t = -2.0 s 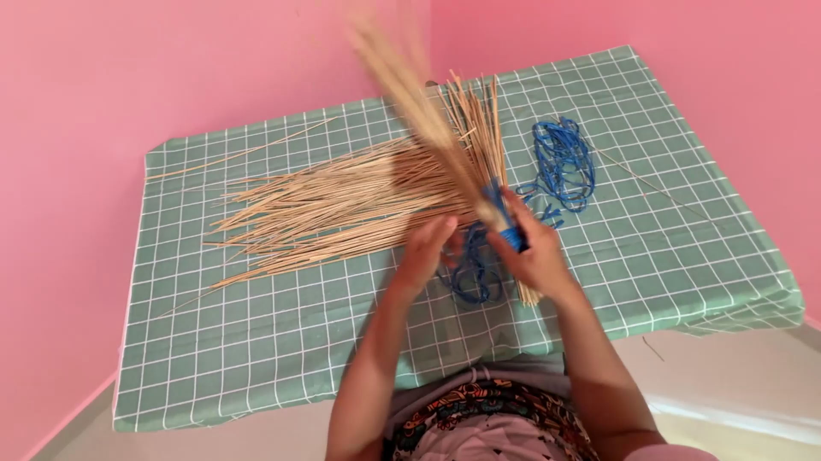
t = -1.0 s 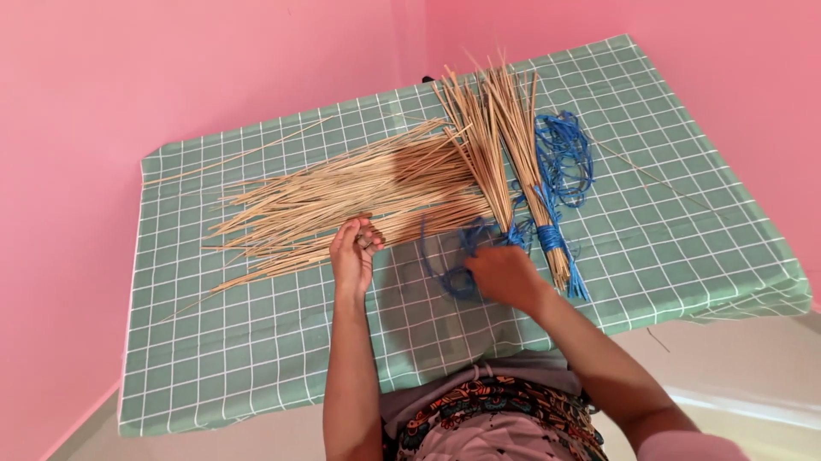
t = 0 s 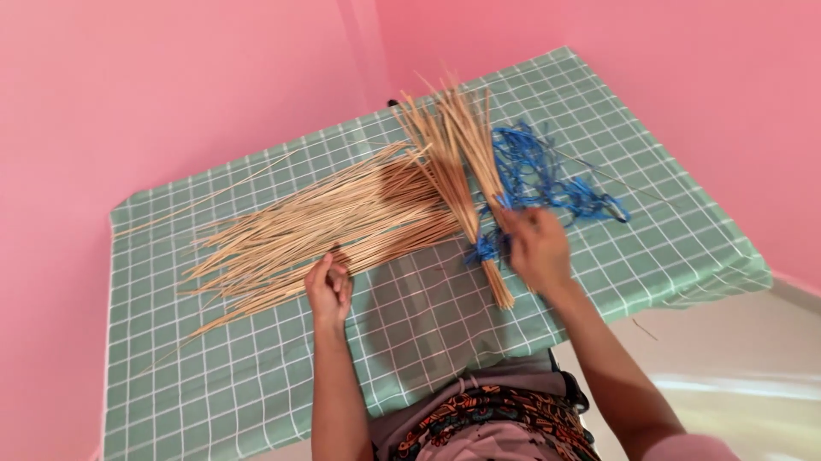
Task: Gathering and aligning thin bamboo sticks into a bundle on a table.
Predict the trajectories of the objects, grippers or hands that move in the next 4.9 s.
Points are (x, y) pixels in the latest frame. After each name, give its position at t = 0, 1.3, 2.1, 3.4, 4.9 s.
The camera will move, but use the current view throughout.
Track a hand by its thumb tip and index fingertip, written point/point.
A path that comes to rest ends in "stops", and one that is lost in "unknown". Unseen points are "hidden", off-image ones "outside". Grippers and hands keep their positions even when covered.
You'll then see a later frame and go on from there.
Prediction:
untied bunch of thin bamboo sticks: hidden (357, 255) (323, 272) (306, 287) (296, 292)
left hand: (325, 256)/(339, 272) (346, 265)/(364, 284) (313, 252)/(341, 257) (339, 250)/(365, 251) (333, 249)/(371, 254)
right hand: (517, 232)/(505, 212) (402, 226)/(387, 225) (426, 219)/(460, 184) (400, 246)/(399, 227) (423, 237)/(413, 235)

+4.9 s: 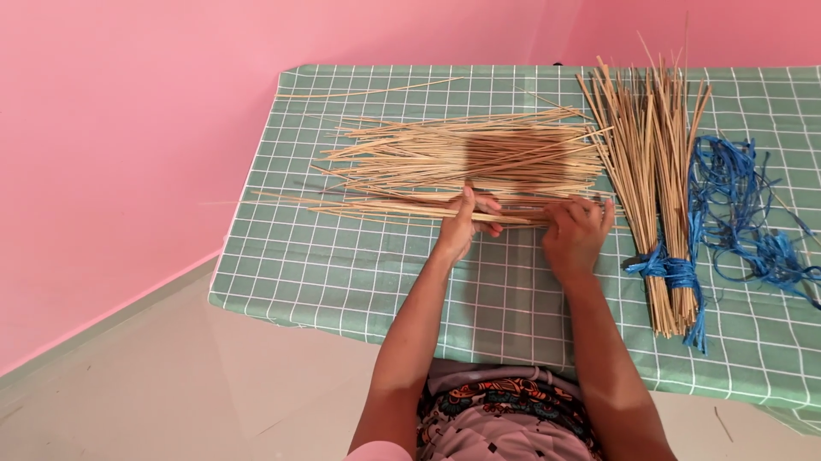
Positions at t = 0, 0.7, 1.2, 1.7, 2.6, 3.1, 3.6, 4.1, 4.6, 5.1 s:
left hand: (463, 186)/(493, 208) (470, 189)/(496, 206) (455, 184)/(483, 201) (459, 187)/(485, 202) (475, 192)/(495, 216) (467, 191)/(489, 203) (474, 192)/(491, 210) (472, 192)/(494, 207) (490, 204)/(503, 197) (450, 186)/(466, 196)
right hand: (556, 216)/(547, 209) (539, 209)/(553, 193) (551, 214)/(581, 181) (535, 219)/(557, 196) (560, 212)/(555, 202) (553, 208)/(576, 183) (543, 233)/(535, 192) (552, 216)/(544, 210) (535, 228)/(514, 206) (592, 203)/(621, 180)

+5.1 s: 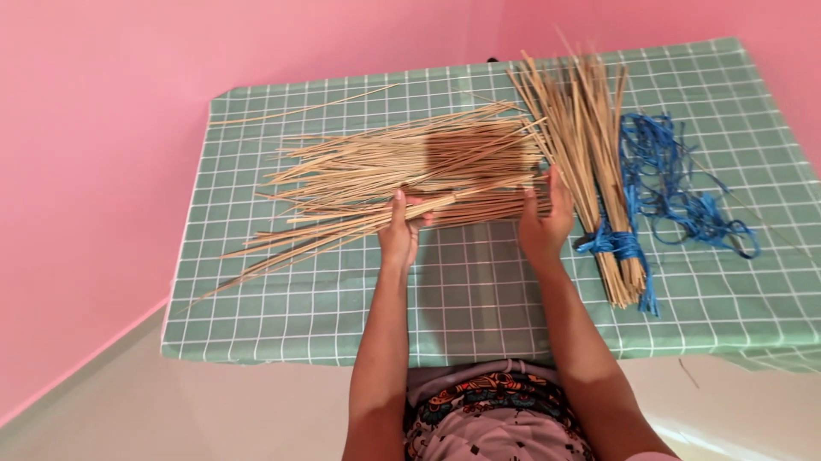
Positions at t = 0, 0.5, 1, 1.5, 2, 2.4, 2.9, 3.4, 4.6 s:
left hand: (397, 195)/(414, 202) (400, 197)/(418, 202) (417, 198)/(434, 207) (421, 202)/(438, 211) (437, 208)/(448, 202) (407, 196)/(420, 198) (417, 199)/(428, 202) (418, 200)/(437, 212) (429, 204)/(452, 208)
right hand: (531, 191)/(552, 166) (536, 195)/(560, 166) (496, 213)/(490, 187) (497, 209)/(492, 203) (482, 222)/(467, 209) (501, 205)/(530, 170) (486, 216)/(497, 179) (472, 218)/(470, 204) (480, 223)/(468, 213)

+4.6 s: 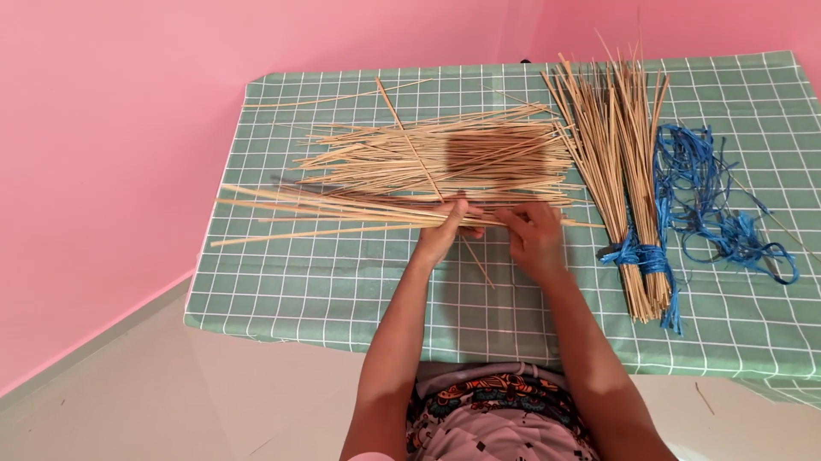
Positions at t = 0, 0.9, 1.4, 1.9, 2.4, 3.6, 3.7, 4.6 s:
left hand: (458, 199)/(479, 206) (449, 195)/(466, 205) (438, 191)/(458, 202) (421, 188)/(442, 196) (425, 192)/(443, 205) (448, 195)/(466, 201) (449, 196)/(466, 203) (442, 196)/(459, 205)
right hand: (507, 223)/(497, 211) (517, 228)/(508, 194) (530, 213)/(569, 177) (485, 232)/(492, 228) (507, 223)/(509, 220) (542, 202)/(537, 187) (539, 207)/(531, 191) (530, 209)/(525, 205)

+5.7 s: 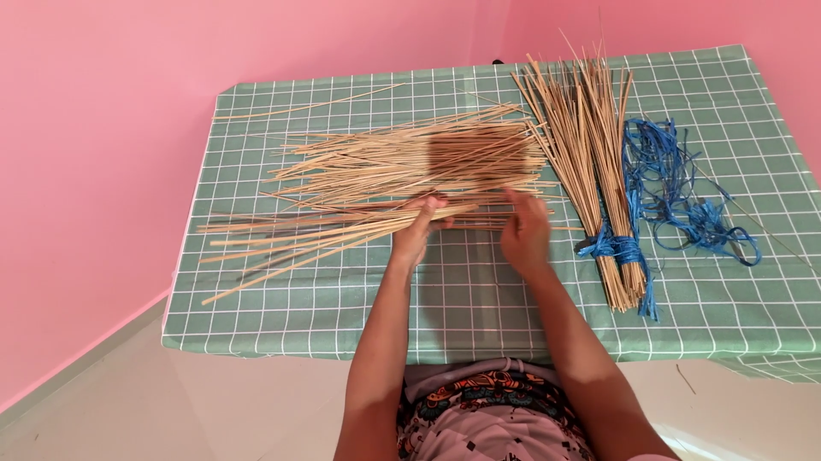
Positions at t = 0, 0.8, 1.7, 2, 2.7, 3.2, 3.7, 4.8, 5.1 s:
untied bunch of thin bamboo sticks: (353, 229) (341, 231) (345, 230) (349, 228) (340, 233) (337, 231) (345, 212) (348, 224) (349, 219)
left hand: (428, 200)/(440, 205) (404, 192)/(418, 187) (432, 202)/(443, 200) (429, 202)/(439, 201) (407, 195)/(425, 198) (406, 194)/(398, 172) (436, 205)/(446, 210) (426, 201)/(436, 200) (430, 202)/(443, 205)
right hand: (517, 216)/(507, 186) (508, 212)/(504, 208) (528, 207)/(539, 180) (515, 220)/(501, 198) (509, 213)/(504, 206) (518, 210)/(515, 207) (507, 212)/(502, 206) (510, 202)/(515, 180) (483, 218)/(479, 198)

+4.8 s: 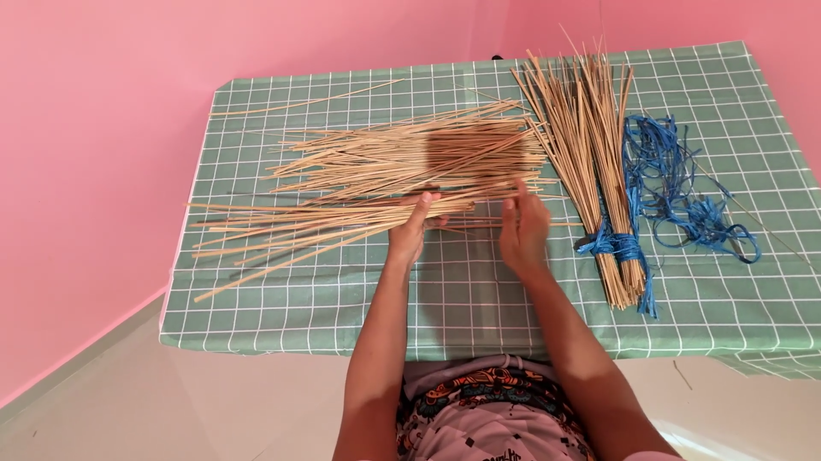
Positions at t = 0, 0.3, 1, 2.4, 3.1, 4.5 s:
right hand: (509, 199)/(514, 177) (482, 215)/(478, 195) (498, 210)/(494, 206) (484, 225)/(472, 195) (490, 213)/(487, 207) (494, 213)/(498, 186)

